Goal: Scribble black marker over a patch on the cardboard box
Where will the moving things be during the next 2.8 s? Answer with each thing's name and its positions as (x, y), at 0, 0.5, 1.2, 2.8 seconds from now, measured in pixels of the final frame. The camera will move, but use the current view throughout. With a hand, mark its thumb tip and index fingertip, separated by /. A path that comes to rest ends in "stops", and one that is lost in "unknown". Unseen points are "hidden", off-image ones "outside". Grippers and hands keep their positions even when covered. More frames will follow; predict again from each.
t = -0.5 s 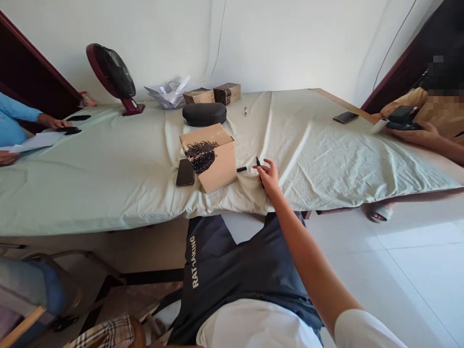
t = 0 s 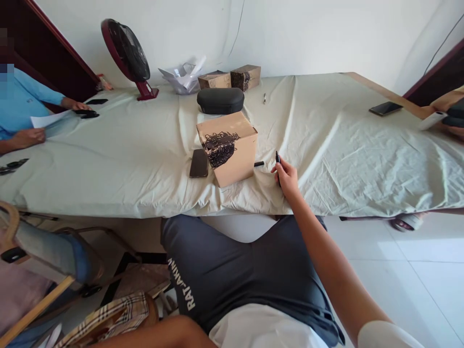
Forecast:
cardboard box with black scribbles: (228, 148) (228, 148) (230, 144) (218, 146)

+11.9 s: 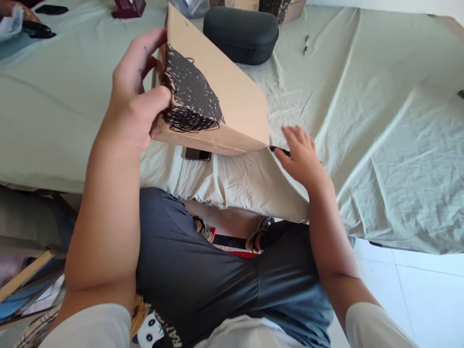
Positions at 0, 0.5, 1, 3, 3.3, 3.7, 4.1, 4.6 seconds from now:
cardboard box with black scribbles: (207, 95) (209, 97) (210, 94) (233, 123) (236, 123) (233, 122) stops
black marker pen: (287, 154) (301, 160) (323, 145) hidden (375, 123) (347, 130) (347, 130) (294, 133)
left hand: (182, 94)/(173, 32) (182, 103)/(174, 39) (190, 114)/(181, 35) (214, 132)/(235, 77) (207, 133)/(228, 76) (198, 143)/(218, 73) (200, 138)/(216, 73) (202, 135)/(217, 71)
right hand: (278, 151)/(277, 129) (283, 150)/(277, 147) (316, 135)/(380, 87) unknown

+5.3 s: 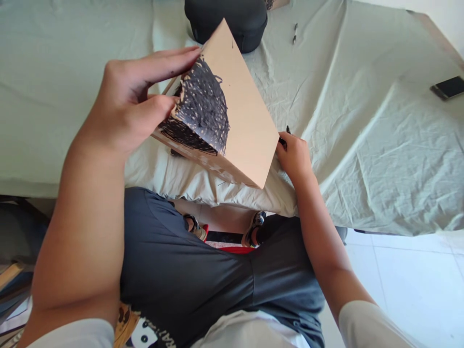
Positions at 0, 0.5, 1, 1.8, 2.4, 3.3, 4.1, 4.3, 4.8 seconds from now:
black marker pen: (290, 138) (294, 144) (298, 150) (294, 155) (294, 155) (290, 143) stops
black marker cap: (283, 143) (280, 146) (280, 148) (280, 148) (281, 146) (281, 133) (284, 136) stops
left hand: (181, 135)/(198, 52) (182, 128)/(198, 48) (186, 118)/(198, 47) (180, 137)/(200, 49) (187, 131)/(204, 49) (193, 118)/(203, 49) (180, 143)/(198, 50) (189, 127)/(201, 47) (190, 121)/(202, 47)
right hand: (278, 143)/(271, 139) (279, 145)/(272, 134) (289, 147)/(290, 150) (284, 154)/(289, 162) (277, 150)/(286, 152) (283, 138)/(282, 144) unknown

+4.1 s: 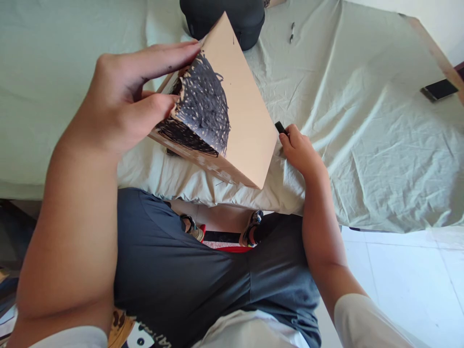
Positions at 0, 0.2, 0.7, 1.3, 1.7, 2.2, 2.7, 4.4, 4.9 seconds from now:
cardboard box with black scribbles: (217, 106) (216, 107) (217, 107) (216, 107) (216, 107) (216, 108) (217, 108) (249, 110) (255, 112)
black marker pen: (289, 142) (289, 142) (290, 142) (291, 141) (290, 135) (291, 136) hidden (304, 154) (304, 154)
black marker cap: (282, 136) (282, 137) (283, 137) (281, 133) (283, 121) (284, 125) hidden (294, 147) (294, 147)
black smartphone: (172, 152) (172, 152) (172, 152) (172, 152) (172, 152) (172, 152) (172, 152) (187, 132) (167, 117)
left hand: (178, 142)/(196, 45) (188, 126)/(199, 42) (188, 120)/(201, 41) (182, 114)/(203, 45) (183, 110)/(204, 42) (185, 111)/(205, 42) (184, 121)/(204, 45) (200, 133)/(176, 115) (183, 114)/(158, 106)

